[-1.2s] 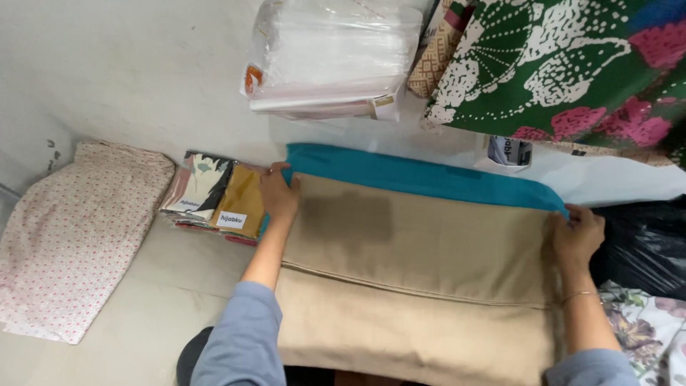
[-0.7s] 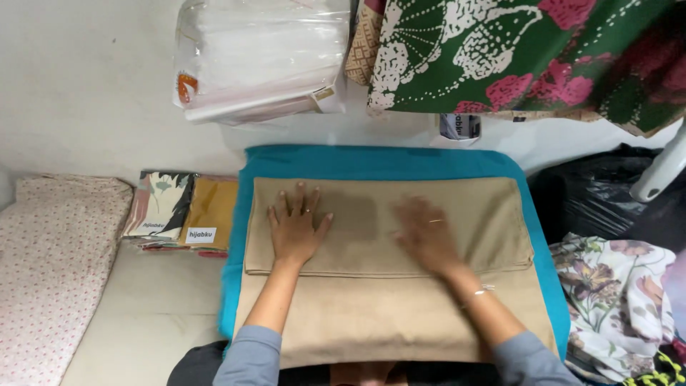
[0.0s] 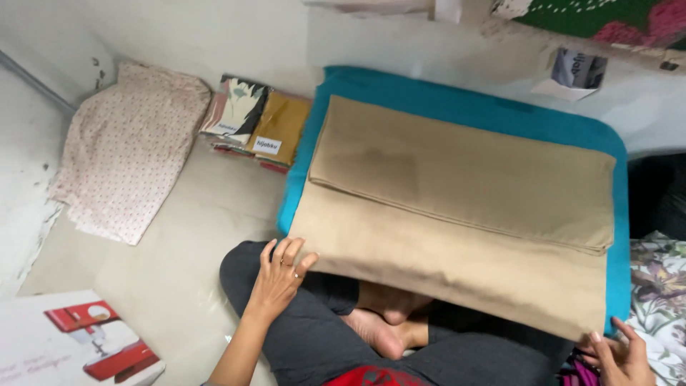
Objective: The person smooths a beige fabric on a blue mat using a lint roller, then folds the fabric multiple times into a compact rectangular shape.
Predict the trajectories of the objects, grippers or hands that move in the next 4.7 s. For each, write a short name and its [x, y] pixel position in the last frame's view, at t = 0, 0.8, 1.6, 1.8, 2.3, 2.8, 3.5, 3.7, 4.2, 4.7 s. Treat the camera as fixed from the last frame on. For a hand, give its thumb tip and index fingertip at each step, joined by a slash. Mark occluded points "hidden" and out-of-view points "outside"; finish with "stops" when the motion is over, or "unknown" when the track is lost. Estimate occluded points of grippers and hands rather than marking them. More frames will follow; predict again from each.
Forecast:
beige fabric: [456, 214] [449, 216] [458, 171] [458, 171] [459, 169] [506, 200] [445, 212] [445, 212] [453, 213] [453, 213]
left hand: [301, 272]/[313, 251] [280, 251]/[286, 242] [331, 102]/[328, 102] [337, 108]/[330, 104] [344, 109]/[335, 101] [289, 147]/[287, 135] [319, 146]/[315, 135] [396, 188]/[396, 177] [368, 179]/[364, 152] [378, 191]/[380, 166]
right hand: [597, 341]/[618, 325] [610, 322]/[612, 307] [603, 165]/[606, 171] [597, 162]/[603, 171] [593, 158]/[600, 161] outside [592, 194]/[617, 182] [473, 205]/[482, 177] [553, 203]/[579, 186] [430, 224]/[440, 190]

